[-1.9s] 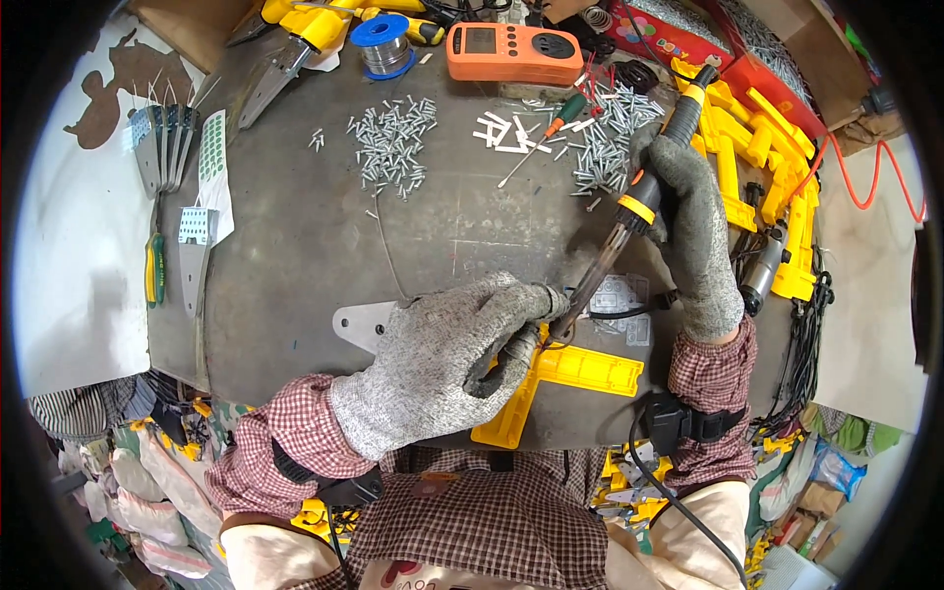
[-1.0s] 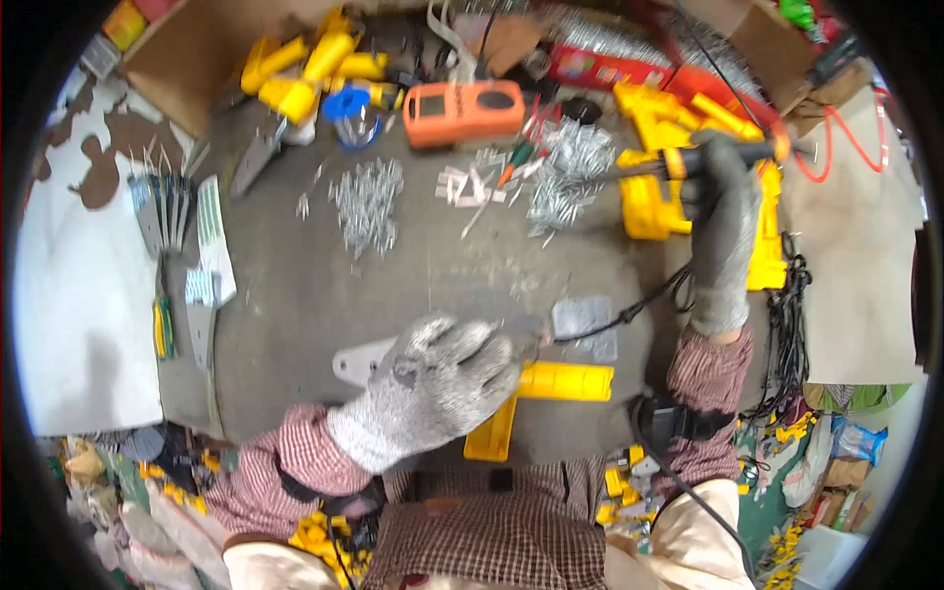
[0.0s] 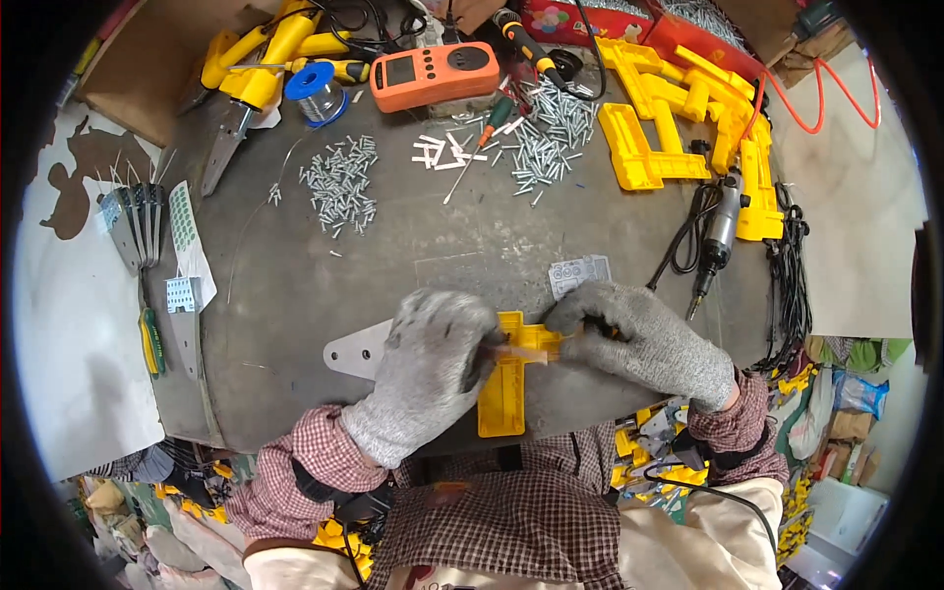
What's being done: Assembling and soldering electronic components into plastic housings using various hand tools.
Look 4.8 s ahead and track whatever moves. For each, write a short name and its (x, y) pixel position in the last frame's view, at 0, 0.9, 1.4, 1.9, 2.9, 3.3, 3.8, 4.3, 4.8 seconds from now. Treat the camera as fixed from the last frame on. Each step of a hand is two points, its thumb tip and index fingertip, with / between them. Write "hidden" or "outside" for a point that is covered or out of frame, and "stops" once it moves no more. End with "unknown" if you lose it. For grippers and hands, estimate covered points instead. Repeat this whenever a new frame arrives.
green-handled screwdriver: (487, 134) (487, 134) (487, 134) (475, 163) (618, 334) (552, 331) (533, 219) (514, 138) (514, 138)
yellow housing half with metal heating plate: (499, 361) (496, 351) (497, 350) (503, 344) (479, 326) (470, 324) (475, 338) (464, 327) (476, 334)
black power cord: (679, 251) (674, 247) (677, 245) (677, 227) (677, 227) (677, 227) (677, 227) (677, 227) (678, 273)
left hand: (484, 359)/(493, 327) (475, 371)/(497, 347) (481, 352)/(502, 326) (496, 391)/(505, 362) (494, 392)/(495, 343) (482, 375)/(481, 333) unknown
right hand: (566, 355)/(554, 311) (518, 265)/(533, 257) (520, 260)/(529, 245) (507, 125)/(492, 117) (571, 350)/(579, 327) (514, 338)/(519, 317) (494, 251)/(503, 254) (575, 233)/(587, 194) (609, 332)/(595, 305)

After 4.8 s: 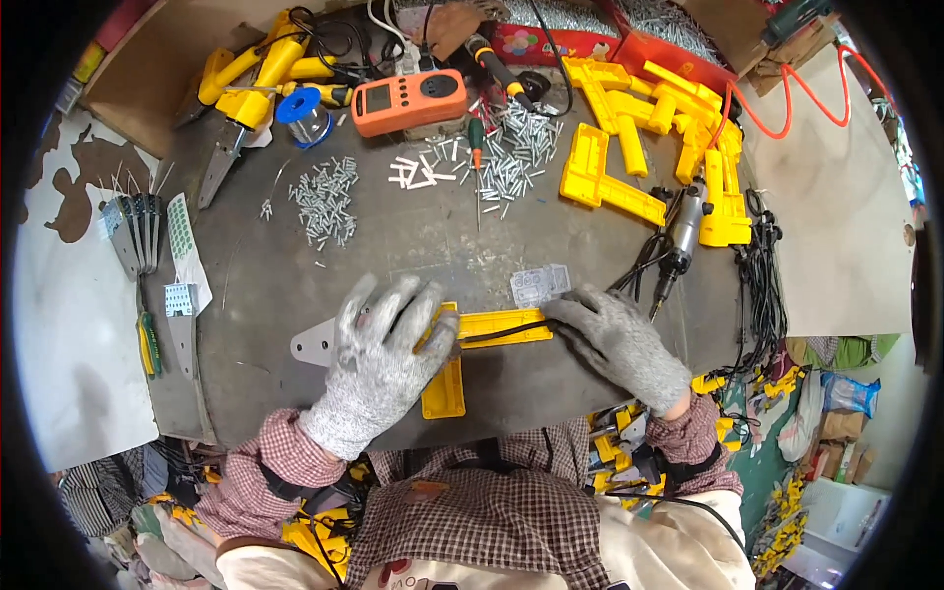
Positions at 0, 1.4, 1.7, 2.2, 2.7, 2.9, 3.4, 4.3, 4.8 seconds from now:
yellow housing half with metal heating plate: (443, 336) (436, 330) (437, 332) (443, 329) (448, 330) (415, 346) (415, 342) (407, 343) (407, 343)
yellow plastic housing cover: (593, 174) (598, 155) (660, 307) (610, 333) (586, 317) (457, 351) (450, 343) stops
left hand: (439, 354)/(447, 328) (491, 425)/(454, 354) (497, 423)/(458, 358) (502, 424)/(467, 355) (505, 422)/(471, 360) (460, 456)/(450, 406) (474, 397)/(457, 309) (328, 213)/(327, 201) (340, 276)/(353, 249)
right hand: (567, 334)/(552, 309) (637, 205)/(630, 165) (593, 285)/(610, 248) (557, 314)/(549, 290) (546, 315)/(539, 279) (486, 344)/(470, 301) (486, 292)/(492, 282) (347, 188)/(349, 175) (490, 389)/(497, 366)

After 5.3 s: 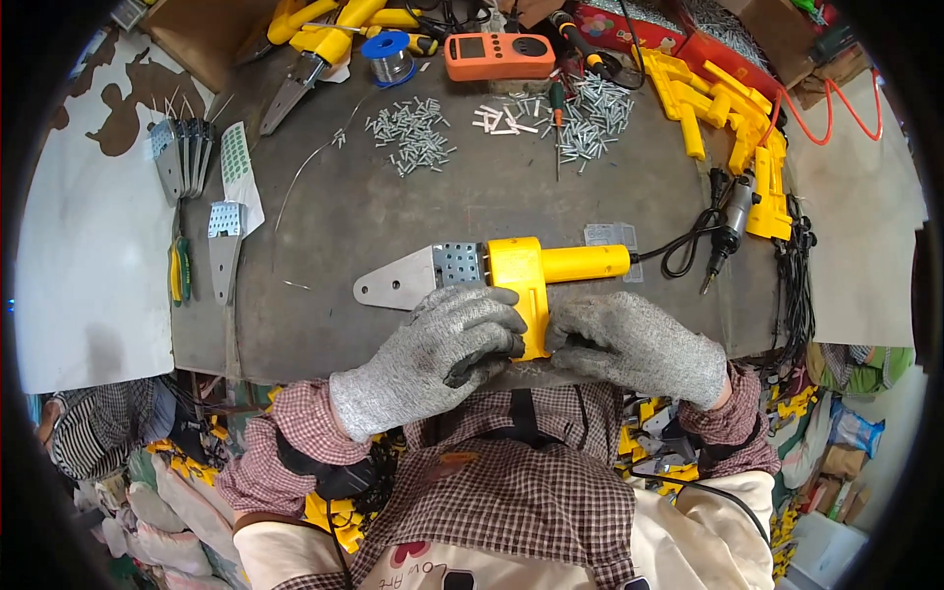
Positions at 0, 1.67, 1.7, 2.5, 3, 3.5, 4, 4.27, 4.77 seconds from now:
yellow housing half with metal heating plate: (481, 267) (467, 269) (467, 269) (480, 259) (482, 281) (473, 282) (487, 287) (503, 285) (485, 267)
yellow plastic housing cover: (521, 277) (507, 274) (507, 274) (524, 313) (526, 281) (521, 281) (535, 280) (539, 275) (543, 294)
silver pneumatic screwdriver: (733, 218) (733, 218) (733, 218) (733, 218) (733, 218) (733, 218) (733, 218) (733, 218) (794, 226)
left hand: (496, 368)/(513, 350) (402, 154)/(401, 139) (398, 157)/(397, 141) (575, 266)/(608, 240) (531, 183)/(540, 153) (456, 128)/(461, 108) (512, 244)/(547, 223) (536, 297)/(559, 223) (587, 285)/(604, 235)
right hand: (566, 365)/(563, 341) (521, 135)/(517, 120) (553, 148)/(544, 129) (602, 301)/(604, 280) (609, 291)/(616, 275) (600, 291)/(598, 251) (612, 285)/(611, 249) (714, 244)/(756, 225) (818, 247)/(809, 165)

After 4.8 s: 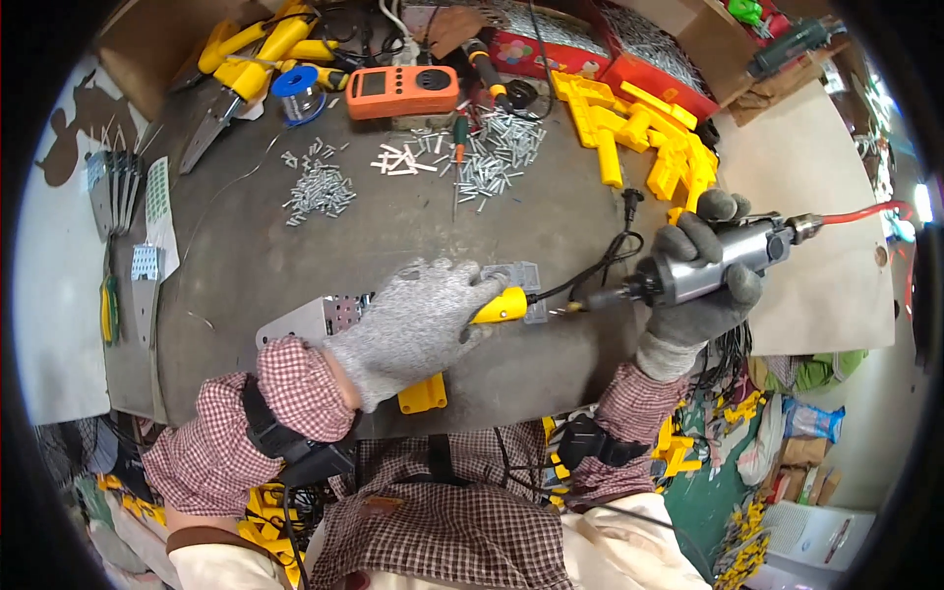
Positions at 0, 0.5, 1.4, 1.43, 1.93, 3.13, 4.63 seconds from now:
yellow housing half with metal heating plate: (376, 319) (370, 317) (375, 318) (374, 319) (378, 323) (400, 323) (375, 392)
yellow plastic housing cover: (431, 347) (421, 347) (426, 339) (425, 340) (428, 345) (422, 334) (411, 381)
silver pneumatic screwdriver: (708, 263) (638, 291) (633, 269) (626, 262) (602, 269) (386, 371) (669, 263)
left hand: (484, 331)/(501, 278) (501, 327)/(510, 285) (489, 332)/(507, 276) (488, 333)/(507, 278) (497, 337)/(508, 284) (437, 340)/(428, 291) (423, 389)/(422, 337)
right hand: (740, 278)/(732, 189) (667, 341)/(655, 231) (677, 331)/(649, 207) (674, 323)/(646, 205) (639, 392)/(587, 266) (524, 525)/(472, 416) (657, 262)/(674, 250)

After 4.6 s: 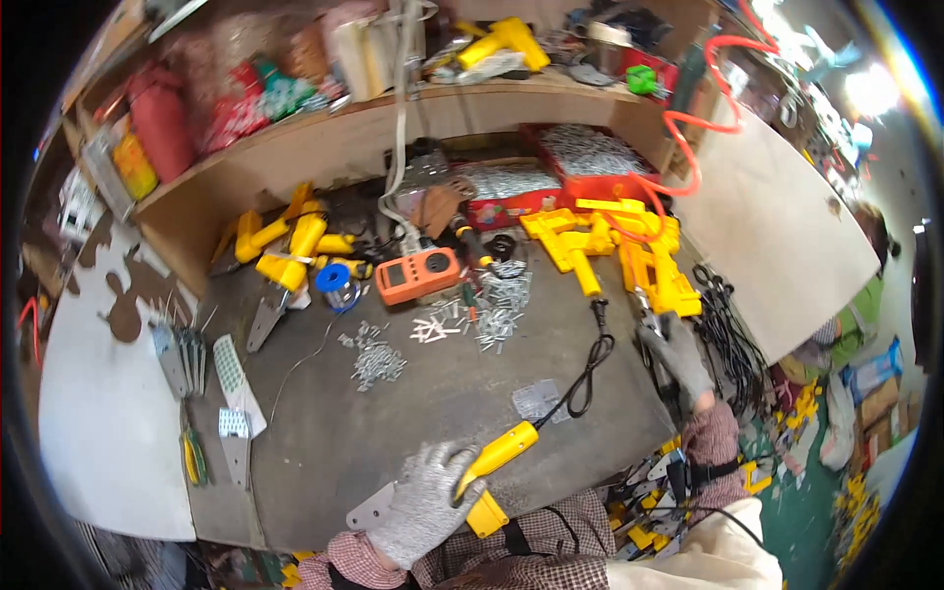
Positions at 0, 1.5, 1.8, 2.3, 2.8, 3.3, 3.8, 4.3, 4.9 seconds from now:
yellow housing half with metal heating plate: (450, 493) (474, 446) (474, 446) (474, 446) (476, 450) (474, 454) (470, 456) (464, 452) (470, 437)
yellow plastic housing cover: (475, 479) (448, 454) (448, 454) (448, 454) (453, 465) (448, 466) (458, 469) (454, 466) (462, 449)
silver pneumatic screwdriver: (653, 330) (661, 347) (661, 347) (661, 347) (661, 347) (661, 347) (661, 347) (661, 347) (583, 375)
left hand: (485, 484)/(476, 449) (469, 339)/(458, 325) (452, 366)/(459, 345) (460, 370)/(457, 357) (479, 429)/(479, 423) (473, 435)/(473, 429) (483, 483)/(470, 437) (483, 474)/(465, 437) (487, 455)/(467, 418)
right hand: (646, 333)/(658, 317) (504, 307)/(506, 299) (512, 347)/(511, 342) (533, 345)/(535, 341) (507, 445)/(499, 433) (505, 456)/(495, 443) (495, 469)/(486, 457) (584, 385)/(585, 343) (595, 353)/(581, 332)

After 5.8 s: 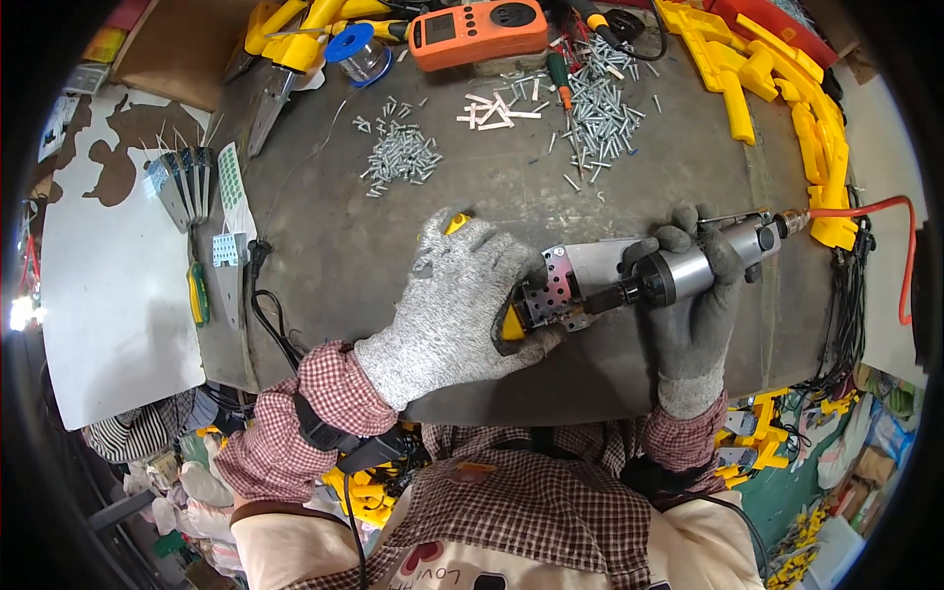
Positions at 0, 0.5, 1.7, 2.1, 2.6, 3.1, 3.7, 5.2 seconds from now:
yellow housing half with metal heating plate: (521, 307) (525, 309) (523, 314) (530, 333) (532, 348) (535, 350) (532, 354) (506, 345)
yellow plastic housing cover: (507, 320) (510, 321) (503, 329) (488, 339) (502, 372) (505, 374) (502, 379) (479, 370)
silver pneumatic screwdriver: (693, 267) (691, 272) (686, 240) (758, 284) (709, 314) (705, 318) (693, 309) (784, 292)
left hand: (544, 337)/(528, 269) (548, 330)/(531, 275) (559, 335)/(561, 239) (452, 405)/(451, 361) (461, 394)/(433, 343) (459, 399)/(436, 342) (444, 399)/(432, 346) (436, 387)/(408, 339)
right hand: (715, 244)/(700, 215) (718, 242)/(693, 196) (708, 209)/(682, 159) (824, 332)/(827, 216) (736, 300)/(726, 253) (734, 303)/(727, 259) (722, 289)/(712, 272) (796, 304)/(807, 279)

